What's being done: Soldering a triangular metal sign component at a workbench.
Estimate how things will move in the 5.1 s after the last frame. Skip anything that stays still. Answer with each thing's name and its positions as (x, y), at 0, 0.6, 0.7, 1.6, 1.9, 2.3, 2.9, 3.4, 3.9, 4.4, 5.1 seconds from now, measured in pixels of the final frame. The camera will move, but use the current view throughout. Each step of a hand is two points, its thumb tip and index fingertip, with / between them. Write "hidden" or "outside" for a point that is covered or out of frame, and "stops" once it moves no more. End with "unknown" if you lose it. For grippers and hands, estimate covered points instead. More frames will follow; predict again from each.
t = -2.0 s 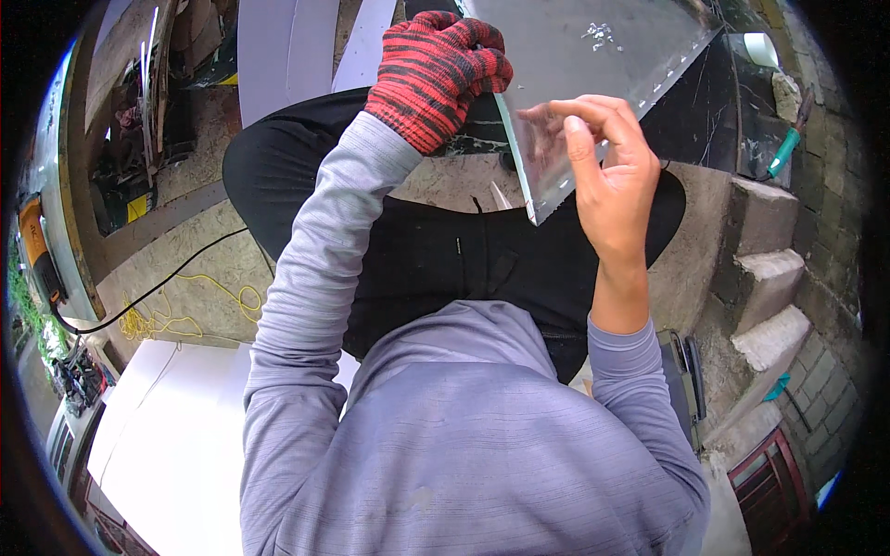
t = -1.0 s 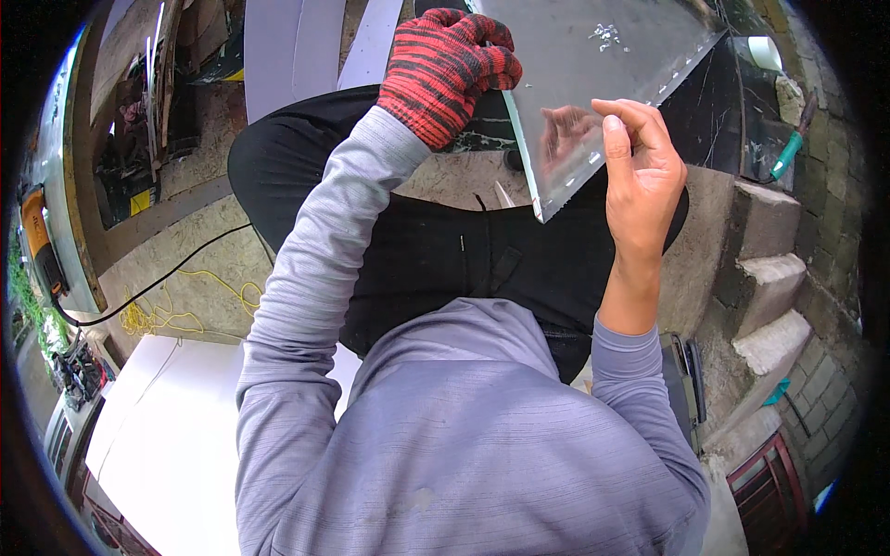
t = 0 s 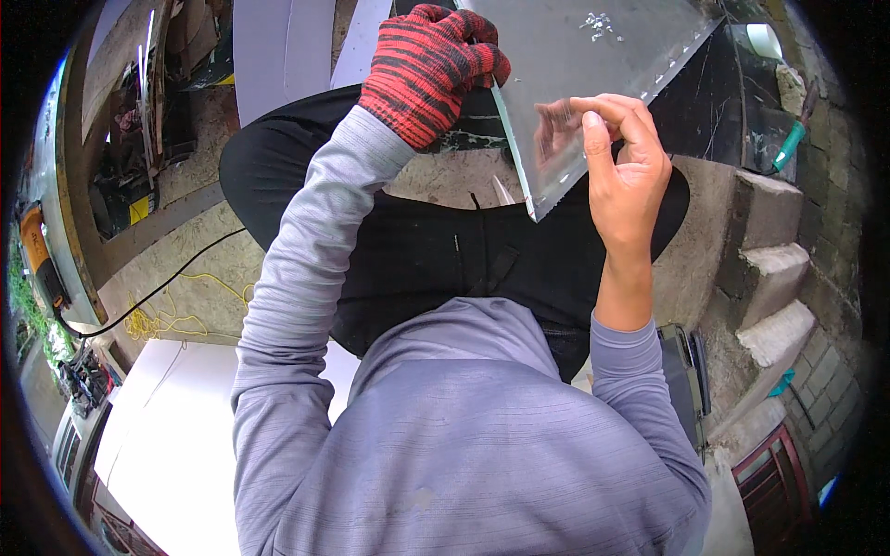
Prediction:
triangular metal sign piece: (590, 56) (589, 54) (590, 54) (556, 33) (554, 30) (555, 18) (570, 15) (559, 21) (554, 23) stops
thin flat metal applicator strip: hidden hidden hidden hidden hidden hidden (771, 54) (747, 60) (684, 80) (582, 103) (576, 106)
left hand: (488, 80)/(498, 70) (480, 81)/(491, 68) (477, 82)/(490, 63) (468, 85)/(479, 75) (460, 85)/(479, 75) (454, 78)/(474, 72) (465, 86)/(484, 80) (466, 79)/(480, 75) (466, 87)/(480, 78) (463, 82)/(481, 75) (457, 79)/(477, 72)
right hand: (590, 116)/(582, 103) (596, 117)/(588, 106) (609, 117)/(600, 106) (714, 148)/(716, 133) (676, 125)/(676, 112) (671, 36)/(671, 24) (778, 49)/(775, 56) (811, 83)/(806, 85) (715, 83)/(696, 69) (591, 97)/(579, 94) (590, 100)/(579, 97)

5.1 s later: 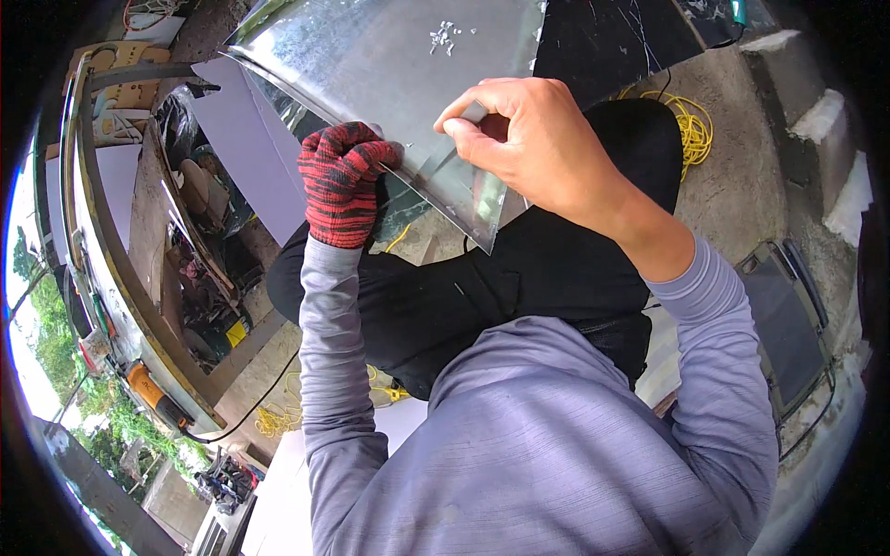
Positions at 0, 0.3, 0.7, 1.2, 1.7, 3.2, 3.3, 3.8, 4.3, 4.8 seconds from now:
soldering iron with teal handle: (738, 8) (738, 8) (738, 8) (738, 8) (738, 8) (738, 8) hidden hidden hidden (628, 169)
thin flat metal applicator strip: (453, 140) (449, 130) (430, 94) (441, 127) (449, 142) hidden hidden hidden hidden hidden
right hand: (455, 130)/(457, 127) (453, 109)/(455, 107) (434, 70)/(437, 70) (443, 107)/(446, 103) (454, 121)/(458, 118) unknown

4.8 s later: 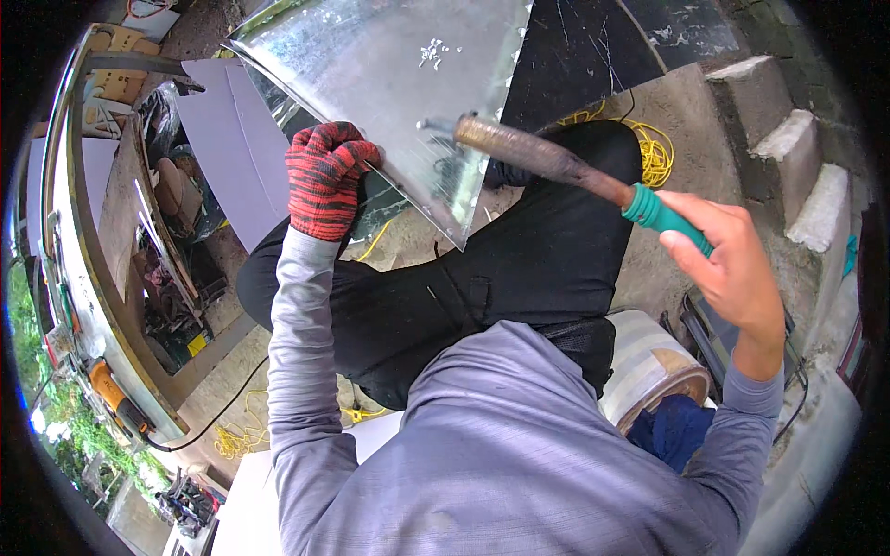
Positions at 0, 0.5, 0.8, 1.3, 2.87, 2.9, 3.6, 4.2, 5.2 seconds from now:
triangular metal sign piece: (413, 76) (407, 73) (410, 74) (431, 76) (409, 78) (410, 77) (413, 78) (409, 77) (405, 72)
soldering iron with teal handle: (591, 181) (563, 202) (563, 195) (590, 176) (558, 199) (558, 200) (555, 204) (548, 212) (540, 204)
right hand: (668, 240)/(663, 196) (642, 249)/(633, 217) (646, 244)/(637, 210) (665, 239)/(652, 203) (636, 237)/(629, 204) (636, 238)/(629, 206) (631, 244)/(625, 204) (637, 252)/(625, 205) (639, 248)/(623, 198)

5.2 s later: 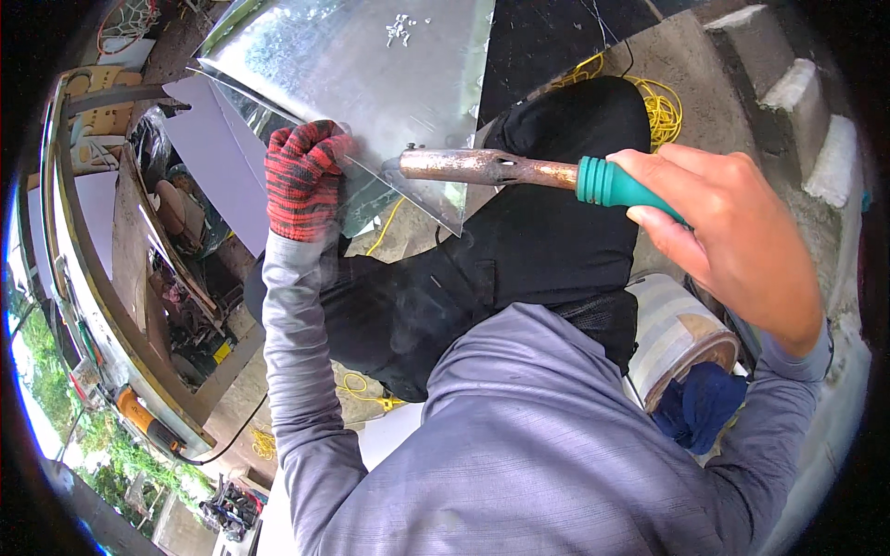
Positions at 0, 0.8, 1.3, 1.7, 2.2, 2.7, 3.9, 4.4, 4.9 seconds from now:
triangular metal sign piece: (380, 56) (382, 58) (410, 49) (421, 31) (413, 32) (389, 39) (377, 35) stops
soldering iron with teal handle: (545, 174) (566, 135) (705, 16) outside outside (734, 2) hidden outside outside
left hand: (342, 159)/(351, 139) (347, 160)/(354, 140) (367, 142)/(375, 124) (382, 134)/(391, 112) (375, 126)/(383, 112) (387, 151)/(384, 136) unknown
right hand: (653, 218)/(628, 163) (678, 195)/(658, 136) (765, 104)/(753, 71) (780, 85)/(763, 66) (787, 86)/(770, 72) (772, 83)/(757, 55) outside outside outside

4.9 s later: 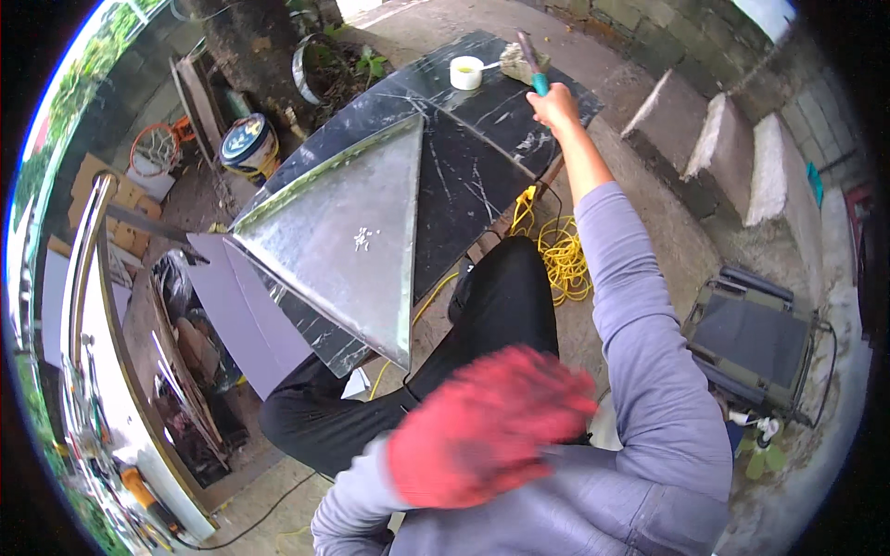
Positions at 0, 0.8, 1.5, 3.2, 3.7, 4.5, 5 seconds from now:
triangular metal sign piece: (349, 238) (349, 238) (349, 238) (349, 238) (349, 238) (362, 249) (368, 256)
left hand: (484, 442)/(494, 412) (295, 387)/(244, 326) (400, 417)/(405, 387) unknown
right hand: (533, 93)/(543, 101) (535, 92)/(560, 89) (529, 96)/(558, 79) (697, 132)/(625, 285) (690, 119)/(777, 192) (416, 316)/(440, 318) (424, 330)/(443, 334)

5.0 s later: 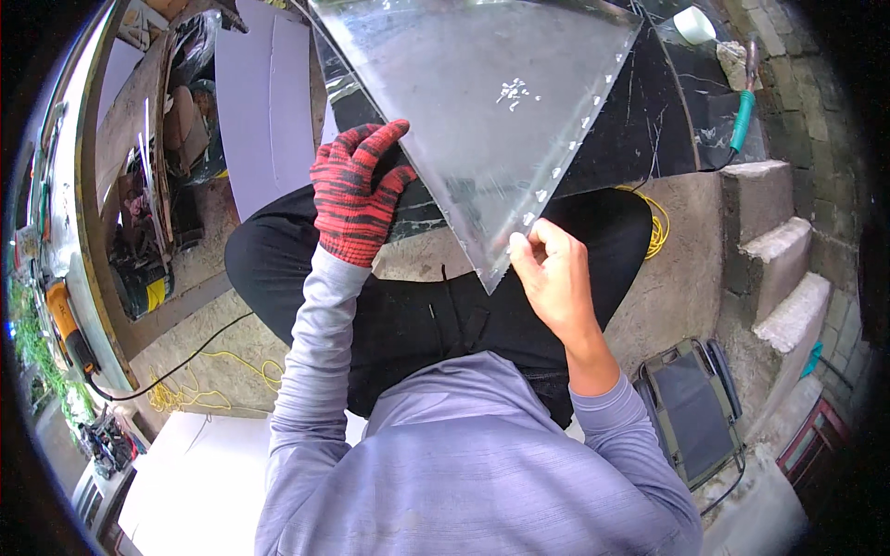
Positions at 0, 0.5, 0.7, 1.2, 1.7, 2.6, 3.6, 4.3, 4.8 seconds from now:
left hand: (400, 173)/(402, 124) (413, 161)/(423, 130) (416, 160)/(424, 130) (413, 138)/(406, 132) (424, 142)/(414, 121) (422, 164)/(434, 158) (433, 153)/(437, 147) (418, 156)/(422, 149) (418, 146)/(426, 143)
right hand: (514, 238)/(530, 255) (533, 232)/(522, 240) (534, 232)/(522, 240) (535, 235)/(522, 242) (472, 235)/(482, 209) (458, 217)/(456, 197) (459, 216)/(457, 199) (508, 209)/(489, 189) (507, 205)/(490, 194)

